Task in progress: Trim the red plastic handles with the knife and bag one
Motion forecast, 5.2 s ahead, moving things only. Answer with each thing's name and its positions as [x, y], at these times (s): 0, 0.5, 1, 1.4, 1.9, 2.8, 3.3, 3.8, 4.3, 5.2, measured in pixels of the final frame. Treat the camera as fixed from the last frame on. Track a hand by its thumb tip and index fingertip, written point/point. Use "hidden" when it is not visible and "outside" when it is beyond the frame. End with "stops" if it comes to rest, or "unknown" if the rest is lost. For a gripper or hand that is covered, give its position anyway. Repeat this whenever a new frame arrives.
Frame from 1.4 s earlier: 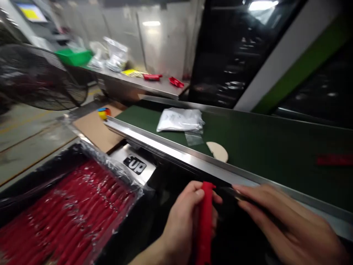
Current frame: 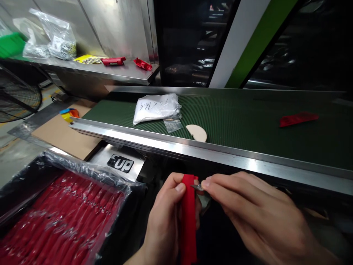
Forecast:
red plastic handle: [189, 219] [184, 209] [183, 206] [192, 218] [197, 219] [201, 226] [206, 235] [209, 241] [210, 242] [172, 212]
cream-handled trimming knife: [210, 188] [207, 220] [223, 206] [237, 195] [243, 194] [241, 197] [247, 199] [254, 197] [262, 199] [229, 128]
left hand: [183, 182]/[194, 190] [180, 171]/[190, 177] [179, 167]/[192, 172] [218, 205]/[207, 196] [226, 208]/[211, 201] [224, 216]/[217, 211] [220, 211]/[223, 220] [224, 214]/[232, 231] [221, 211]/[237, 239] [175, 183]/[178, 185]
right hand: [228, 198]/[204, 186] [223, 228]/[200, 219] unknown

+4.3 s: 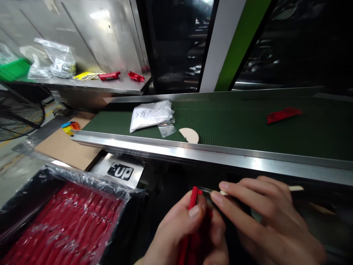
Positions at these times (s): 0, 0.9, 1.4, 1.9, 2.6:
red plastic handle: [189, 230] [165, 212] [158, 206] [145, 194] [161, 204]
cream-handled trimming knife: [243, 191] [219, 129] [214, 134] stops
small clear plastic bag: [167, 130] [167, 130] [162, 131] [159, 160] [187, 183]
left hand: [199, 202]/[213, 226] [167, 184]/[171, 186] [156, 184]/[161, 179] [157, 178]/[151, 172] [168, 179]/[160, 173]
right hand: [235, 209]/[212, 199] [216, 131]/[211, 129] [164, 135]/[167, 132] [159, 160]/[161, 168] [205, 179]/[207, 167]

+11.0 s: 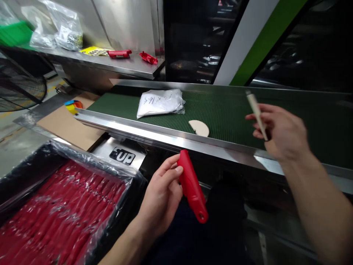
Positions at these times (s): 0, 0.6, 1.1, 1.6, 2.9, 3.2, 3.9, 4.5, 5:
red plastic handle: [192, 186] [200, 183] [221, 177] [225, 175] [216, 212] [215, 213] [204, 200] [209, 212] [215, 221]
cream-handled trimming knife: [258, 116] [259, 225] [276, 210] [275, 205] [251, 182] [251, 183] [242, 216] [257, 188] [259, 187]
left hand: [183, 166]/[185, 156] [188, 164]/[192, 155] [195, 167]/[199, 159] [199, 165]/[201, 161] [209, 182]/[219, 183] [207, 181]/[218, 185] [198, 169]/[205, 170] [219, 189]/[212, 179] [228, 200]/[216, 190]
right hand: [262, 113]/[253, 108] [224, 216]/[222, 207] [246, 198]/[240, 189] [247, 195]/[240, 184] [245, 191]/[232, 175] [244, 192]/[228, 176] [240, 224]/[213, 213] [253, 199]/[237, 184] [249, 195]/[233, 182]

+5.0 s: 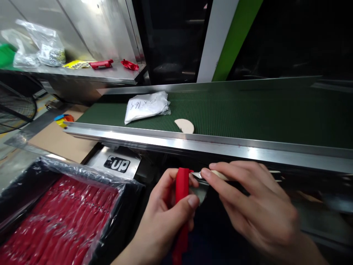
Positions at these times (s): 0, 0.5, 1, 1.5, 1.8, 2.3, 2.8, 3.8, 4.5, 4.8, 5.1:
red plastic handle: [181, 213] [179, 217] [190, 229] [176, 246] [174, 247] [168, 186] [163, 185] [130, 193] [135, 191] stops
cream-handled trimming knife: [229, 176] [226, 184] [236, 174] [231, 183] [234, 184] [214, 220] [204, 207] [228, 131] stops
left hand: [200, 192]/[194, 185] [194, 196]/[200, 193] [192, 222]/[212, 215] [182, 207]/[217, 230] [187, 216]/[221, 241] [160, 154]/[178, 149] [153, 153]/[171, 151] [127, 173]/[134, 172] [131, 174]/[139, 173] [129, 173]/[140, 173] [126, 176]/[138, 175]
right hand: [224, 185]/[204, 174] [227, 196]/[207, 184] [234, 187]/[217, 173] [233, 201]/[207, 196] [233, 196]/[212, 193] [212, 242]/[189, 228] [202, 225]/[179, 214] [150, 114]/[152, 111] [153, 110]/[155, 107] [150, 119]/[150, 114] [150, 126]/[151, 121]

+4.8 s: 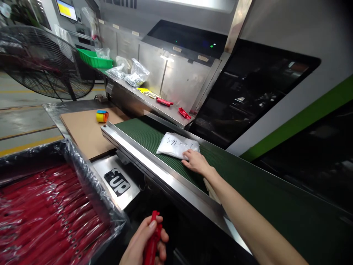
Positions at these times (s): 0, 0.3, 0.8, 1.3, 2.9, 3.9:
red plastic handle: [152, 241] [152, 244] [162, 248] [177, 237] outside outside
small clear plastic bag: hidden hidden [200, 174] [218, 185] [199, 252] outside
white pack of bags with handwriting: [178, 146] [178, 147] [182, 157] [187, 160] stops
left hand: [158, 216]/[159, 218] [156, 218]/[158, 220] [167, 220]/[169, 220] [201, 235]/[181, 215] [194, 256]/outside outside
right hand: [183, 160]/[184, 155] [180, 166]/[182, 161] [192, 166]/[194, 167] [208, 200]/[206, 201] outside outside

